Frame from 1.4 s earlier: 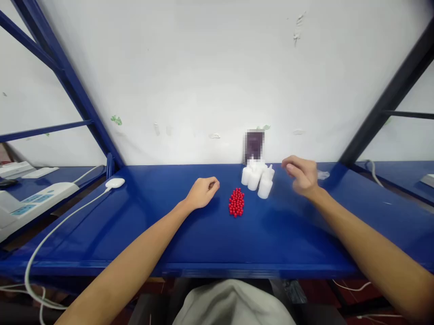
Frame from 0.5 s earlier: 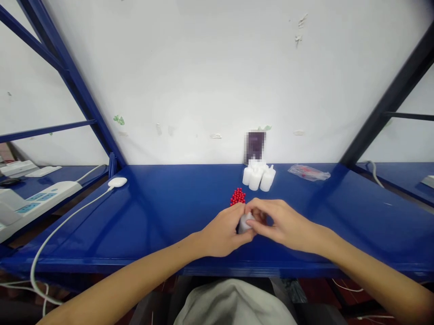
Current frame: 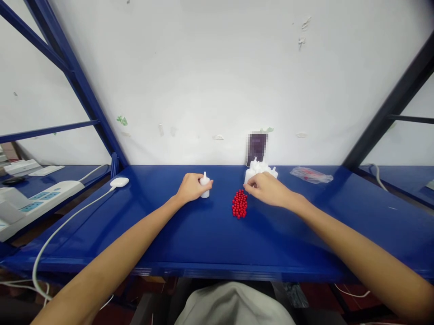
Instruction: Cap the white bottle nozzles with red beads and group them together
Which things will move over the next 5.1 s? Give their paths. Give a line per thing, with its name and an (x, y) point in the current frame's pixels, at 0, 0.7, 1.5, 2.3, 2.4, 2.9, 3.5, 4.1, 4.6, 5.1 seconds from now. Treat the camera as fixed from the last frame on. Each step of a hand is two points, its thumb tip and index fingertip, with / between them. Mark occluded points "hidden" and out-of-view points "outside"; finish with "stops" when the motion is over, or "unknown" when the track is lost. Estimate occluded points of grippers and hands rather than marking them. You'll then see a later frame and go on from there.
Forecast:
white nozzle cap: (205, 181) (212, 182) (226, 186) (248, 180) (252, 181) (254, 182) (250, 185) (246, 188) (205, 178) (204, 179)
red bead: hidden hidden (245, 181) (253, 176) hidden hidden hidden (241, 186) (200, 173) (204, 173)
left hand: (213, 181)/(202, 189) (218, 182)/(211, 185) (228, 189)/(228, 186) (254, 184)/(256, 175) (259, 185)/(261, 172) (259, 184)/(262, 167) (256, 199)/(255, 195) (243, 186)/(243, 187) (205, 172)/(202, 172) (233, 204)/(234, 200)
right hand: (247, 186)/(257, 197) (249, 196)/(247, 196) (246, 185)/(244, 184) (258, 167)/(240, 166) (260, 165)/(244, 163) (255, 169)/(248, 184) (246, 194)/(248, 199) (246, 188)/(249, 198) (261, 179)/(257, 185) (244, 181)/(249, 188)

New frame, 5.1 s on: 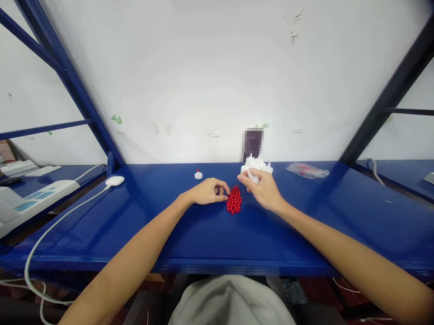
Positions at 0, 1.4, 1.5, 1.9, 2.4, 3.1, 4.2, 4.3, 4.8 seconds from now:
white nozzle cap: (252, 176) (243, 182) (242, 182) (196, 164) (198, 172) stops
white nozzle cap: hidden hidden hidden (246, 182) (250, 184) (249, 187) (241, 183) (240, 183) (190, 164)
red bead: hidden hidden (237, 180) (191, 162) (192, 165) (198, 168) stops
left hand: (228, 200)/(229, 197) (249, 189)/(247, 188) (243, 181)/(241, 181) (195, 163)/(193, 162) (198, 164)/(198, 165) (227, 205)/(228, 204) (251, 193)/(246, 191) (248, 187)/(244, 186) (195, 160)/(195, 160)
right hand: (238, 176)/(243, 183) (240, 182)/(244, 195) (242, 178)/(239, 185) (247, 176)/(240, 180) (245, 172)/(247, 192) (244, 180)/(243, 190) (239, 182)/(240, 190) (238, 181)/(236, 184) (242, 178)/(239, 180)

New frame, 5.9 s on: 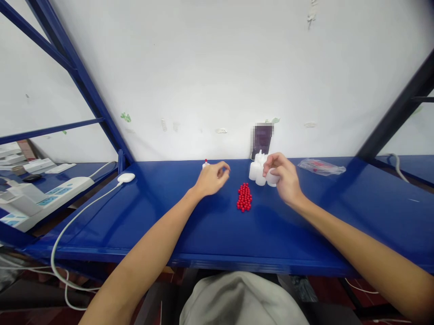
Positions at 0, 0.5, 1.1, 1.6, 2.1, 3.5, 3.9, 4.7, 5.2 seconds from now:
white nozzle cap: (273, 176) (260, 180) (260, 186) (258, 187) (259, 187) (199, 157) (202, 159) (206, 163) (206, 163)
red bead: hidden hidden hidden (251, 177) (252, 178) (202, 152) (204, 154) stops
left hand: (227, 173)/(230, 174) (242, 198)/(237, 198) (241, 192)/(240, 194) (253, 181)/(251, 182) (253, 179)/(252, 181) (203, 154)/(203, 154) (205, 158)/(206, 157) (237, 208)/(235, 204) (254, 184)/(252, 182)
right hand: (270, 172)/(269, 165) (255, 177)/(250, 179) (253, 175)/(251, 187) (251, 175)/(253, 188) (251, 173)/(253, 186) (248, 179)/(244, 177) (253, 178)/(244, 176) (257, 177)/(262, 190) (253, 178)/(250, 184)

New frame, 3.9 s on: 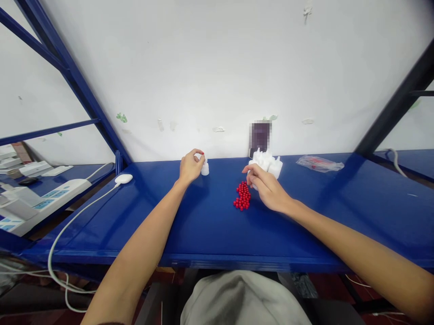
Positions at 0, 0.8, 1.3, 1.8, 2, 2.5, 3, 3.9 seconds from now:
white nozzle cap: hidden hidden (257, 188) (255, 180) (254, 178) (193, 155) (198, 154) (204, 159)
stack of white nozzle caps: hidden hidden hidden hidden hidden (271, 174) (271, 175) (256, 187)
left hand: (203, 158)/(204, 157) (235, 208)/(234, 204) (252, 183)/(251, 181) (255, 189)/(254, 187) (256, 188)/(255, 186) (198, 152)/(198, 151) (202, 153)/(202, 151) (237, 188)/(240, 186)
right hand: (252, 177)/(243, 175) (255, 176)/(261, 189) (251, 177)/(248, 183) (252, 182)/(250, 186) (250, 180)/(245, 181) (272, 160)/(271, 156) (274, 165)/(275, 165) (256, 178)/(255, 180)

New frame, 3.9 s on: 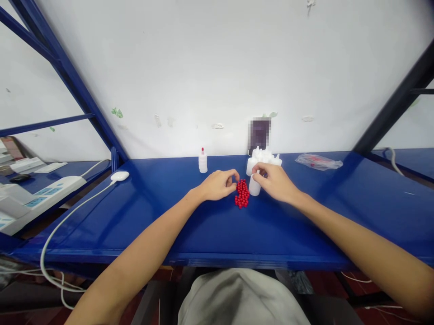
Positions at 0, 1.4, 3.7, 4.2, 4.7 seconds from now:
white nozzle cap: (257, 175) (254, 181) (212, 168) stops
stack of white nozzle caps: (255, 185) (256, 183) hidden hidden (219, 302)
red bead: hidden (248, 176) (210, 163) stops
left hand: (235, 186)/(238, 184) (252, 177)/(249, 177) (231, 184)/(234, 183) (233, 185)/(236, 182) (230, 191)/(234, 190)
right hand: (255, 175)/(254, 178) (245, 180)/(247, 187) unknown

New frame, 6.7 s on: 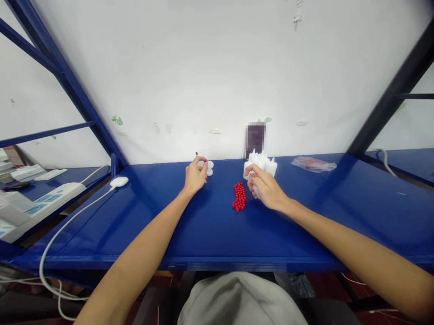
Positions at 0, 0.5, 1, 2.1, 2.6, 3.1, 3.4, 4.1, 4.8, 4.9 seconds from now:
stack of white nozzle caps: (256, 190) (257, 190) hidden (260, 188) (262, 193) (264, 185) (258, 187) (259, 192) stops
red bead: hidden hidden hidden hidden (235, 186) (238, 177) (245, 176) (248, 182) hidden hidden
left hand: (207, 163)/(208, 163) (208, 165)/(208, 164) (210, 166)/(209, 160) (233, 189)/(235, 184) (233, 189)/(234, 188) (238, 179)/(236, 178) (245, 180)/(243, 178) (248, 186)/(247, 184) (253, 188)/(252, 185) (252, 187)/(250, 184)
right hand: (253, 180)/(247, 178) (249, 181)/(248, 187) (252, 184)/(253, 190) (254, 183)/(251, 185) (254, 183)/(255, 190) (257, 180)/(256, 178) (250, 183)/(249, 184) (250, 189)/(252, 194) (245, 181)/(254, 196) (245, 180)/(251, 193)

